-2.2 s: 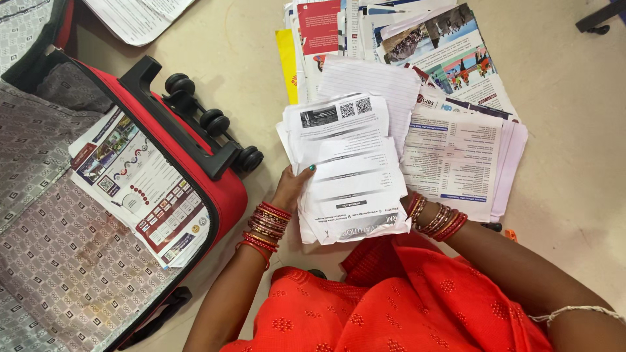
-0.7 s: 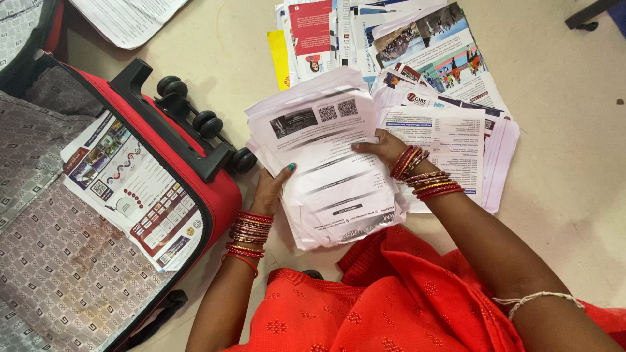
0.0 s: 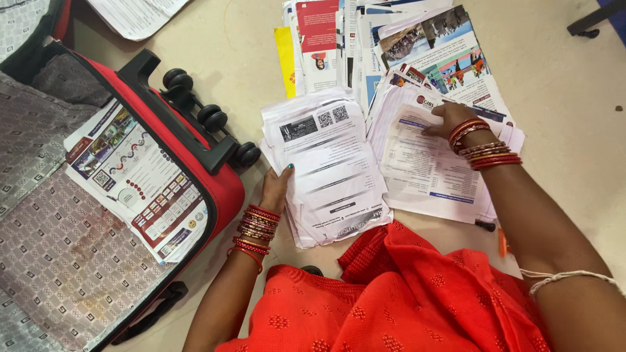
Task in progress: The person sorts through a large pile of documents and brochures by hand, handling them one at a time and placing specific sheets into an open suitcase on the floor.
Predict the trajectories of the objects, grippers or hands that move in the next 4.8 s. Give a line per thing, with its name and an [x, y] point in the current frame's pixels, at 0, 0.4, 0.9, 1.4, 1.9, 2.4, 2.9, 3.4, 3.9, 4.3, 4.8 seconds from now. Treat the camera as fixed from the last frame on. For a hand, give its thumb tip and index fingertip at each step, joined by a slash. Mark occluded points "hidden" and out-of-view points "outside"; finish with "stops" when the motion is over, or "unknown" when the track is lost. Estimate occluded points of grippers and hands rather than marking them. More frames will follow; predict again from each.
stack of white papers with QR codes on top: [326, 171] [332, 169] [340, 225] [324, 227] [169, 254] [176, 228] [194, 225] [187, 232] [177, 239] stops
printed list sheet with blue headings: [435, 164] [457, 93] [334, 161] [351, 147] [91, 161] [118, 174] [140, 167] [150, 168] [136, 176] stops
GIBS flyer with lined backing paper: hidden [398, 155] [398, 155] [398, 155] [398, 155] [398, 155] [398, 155] [398, 155] [430, 154] [432, 156] [397, 171]
left hand: [292, 168]/[292, 163] [296, 166]/[298, 162] [280, 162]/[293, 158] [318, 160]/[315, 142] [37, 193]/[22, 180] [108, 200]/[88, 193] [153, 184]/[87, 190] [152, 178]/[107, 164] [297, 156]/[293, 137] [346, 197]/[342, 184] [346, 178]/[346, 173]
right hand: [425, 137]/[431, 119] [501, 55]/[503, 48] [367, 139]/[373, 140] [372, 140]/[372, 123] [180, 127]/[175, 105] [144, 134]/[166, 149] [203, 161]/[191, 130] [177, 150]/[162, 135] [407, 130]/[415, 97] [398, 109]/[407, 106] [386, 107]/[394, 103]

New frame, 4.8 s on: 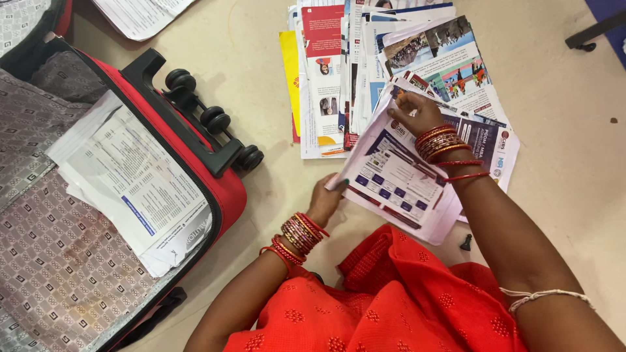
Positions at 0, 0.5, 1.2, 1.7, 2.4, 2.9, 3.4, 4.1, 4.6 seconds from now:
GIBS flyer with lined backing paper: [401, 176] [345, 163] [320, 166] [324, 171] [259, 135] [255, 121] [318, 240] [317, 243] [313, 243]
maroon PGDM/MBA admissions brochure: [474, 147] [474, 147] [438, 165] [457, 86] [314, 172] [309, 168] [311, 163] [310, 164] [304, 165]
white Apna MBA application form: hidden hidden hidden [453, 198] [453, 198] [426, 207] [422, 159] stops
left hand: [349, 183]/[348, 178] [314, 173]/[315, 168] [287, 169]/[290, 171] [293, 171]/[295, 171] [275, 171]/[289, 164] [286, 173]/[285, 168] [283, 174]/[281, 167] [284, 175]/[284, 170] [284, 174]/[285, 171]
right hand: [390, 112]/[397, 108] [369, 143]/[371, 137] [414, 125]/[422, 112] [525, 22]/[522, 22] [341, 117]/[346, 112] [402, 185]/[406, 152] [433, 112]/[438, 115] [410, 133]/[417, 89] [433, 113]/[445, 102]

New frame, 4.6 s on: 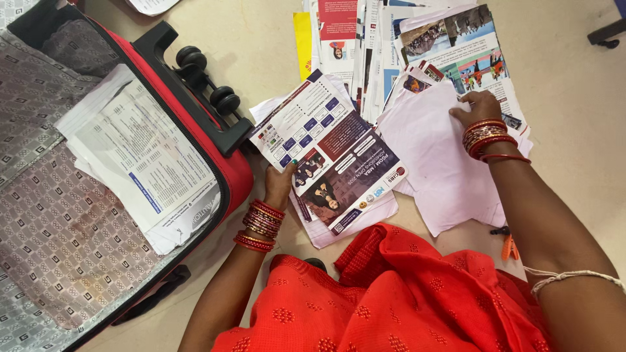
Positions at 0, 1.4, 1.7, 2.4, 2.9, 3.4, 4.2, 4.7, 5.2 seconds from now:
GIBS flyer with lined backing paper: [321, 235] hidden [339, 84] [293, 68] hidden hidden hidden hidden hidden
maroon PGDM/MBA admissions brochure: [329, 154] [391, 154] [400, 155] [396, 141] [362, 81] [134, 105] [86, 101] hidden hidden
white Apna MBA application form: [440, 158] [335, 150] [352, 162] [338, 162] [251, 157] [57, 206] [127, 175] [165, 158] [158, 157]
left hand: [296, 164]/[297, 161] [308, 162]/[310, 153] [326, 155]/[328, 143] [307, 145]/[306, 134] [248, 142]/[227, 120] [71, 186]/[59, 176] [142, 184]/[106, 176] [139, 170]/[102, 173] [129, 115]/[106, 99]
right hand: [450, 113]/[463, 103] [361, 119]/[365, 102] [391, 118]/[392, 96] [374, 142]/[374, 127] [334, 104]/[330, 79] [147, 145]/[148, 111] [199, 165]/[196, 148] [146, 172]/[137, 153] [401, 103]/[407, 70]

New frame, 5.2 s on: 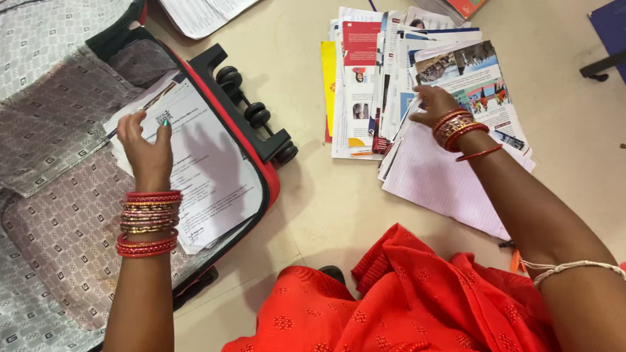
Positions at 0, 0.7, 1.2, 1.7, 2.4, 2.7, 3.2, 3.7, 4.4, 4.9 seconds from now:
blank lined sheet: [450, 181] [444, 179] [403, 153] [350, 162] [359, 167] [342, 206] [404, 217] [405, 216] [401, 211] [371, 215]
AIBM photo collage brochure: [439, 119] [439, 119] [439, 119] [441, 158] [478, 122] [382, 158] [347, 170] [347, 169] [347, 161] [348, 145]
white East Point brochure: hidden hidden [513, 138] [513, 138] [513, 138] [513, 138] [460, 153] [457, 155] [455, 157] [470, 87]
left hand: [166, 124]/[146, 111] [383, 200]/[369, 187] [355, 171]/[352, 164] [315, 165]/[314, 177] [329, 165]/[328, 173] [324, 163]/[330, 171] [320, 177]/[318, 180] [320, 178]/[317, 181] [321, 166]/[321, 168] [323, 149]/[326, 148]
right hand: [409, 117]/[414, 88] [447, 142]/[451, 139] [414, 135]/[414, 122] [441, 151]/[466, 125] [527, 93]/[521, 88] [417, 134]/[415, 135] [441, 135]/[460, 109] [447, 125]/[453, 114] [431, 122]/[438, 110] [510, 32]/[510, 32]

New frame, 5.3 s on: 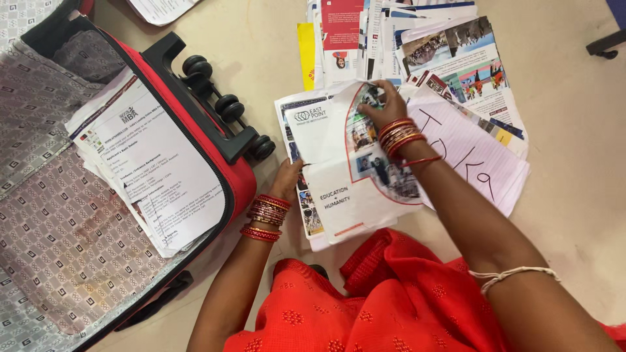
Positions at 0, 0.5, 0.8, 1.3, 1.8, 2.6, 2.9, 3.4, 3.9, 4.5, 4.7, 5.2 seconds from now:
blank lined sheet: hidden hidden hidden hidden hidden hidden hidden [324, 79] [240, 159] hidden hidden hidden
AIBM photo collage brochure: [305, 200] [300, 107] [297, 106] [297, 105] [298, 106] hidden hidden hidden hidden hidden hidden hidden
white East Point brochure: [354, 161] [340, 167] [340, 164] [338, 164] [340, 164] [282, 133] [289, 123] [311, 142] hidden hidden hidden hidden
lined sheet with handwritten Toka: [465, 154] [465, 154] [449, 160] [447, 166] [463, 170] [343, 170] [340, 162] [378, 161] [261, 250] hidden outside [28, 272]
left hand: [306, 157]/[312, 155] [310, 162]/[307, 155] [308, 162]/[306, 156] [306, 161]/[304, 157] [307, 161]/[306, 157] [314, 160]/[312, 154] [320, 156]/[322, 148] [333, 169]/[333, 153] [287, 188]/[286, 174] outside outside [23, 267]/[11, 263]
right hand: [359, 108]/[373, 86] [362, 120]/[376, 93] [455, 138]/[478, 117] [464, 132]/[470, 126] [477, 134]/[489, 132] [361, 132]/[371, 125] [372, 138]/[390, 109] [400, 142]/[398, 114] [364, 97]/[352, 59] [126, 107]/[104, 75] [21, 146]/outside [92, 229]/[101, 211]

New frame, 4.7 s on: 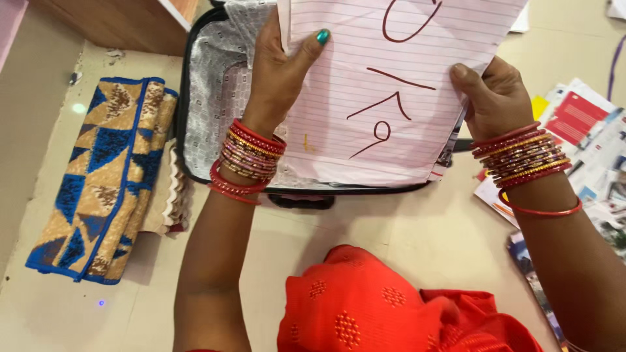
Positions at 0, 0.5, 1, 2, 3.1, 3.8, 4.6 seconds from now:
lined sheet with handwritten Toka: [391, 73] [292, 127] [273, 114] [285, 105] [300, 106] stops
campus photo brochure with yellow band: [528, 279] [528, 279] [528, 279] [528, 279] [596, 299] [552, 215] [517, 184]
blue MBA employability brochure: hidden hidden hidden hidden hidden [621, 163] [586, 217]
left hand: [324, 39]/[316, 8] [259, 118]/[254, 111] [239, 117]/[233, 111] [310, 123]/[311, 102] [519, 257]/[531, 220] [501, 201]/[495, 189] [481, 166]/[473, 165]
right hand: [462, 71]/[452, 58] [324, 132]/[331, 126] [316, 127]/[324, 109] [509, 151]/[507, 140] [606, 290]/outside [591, 236]/[614, 235] [577, 243]/[623, 242]

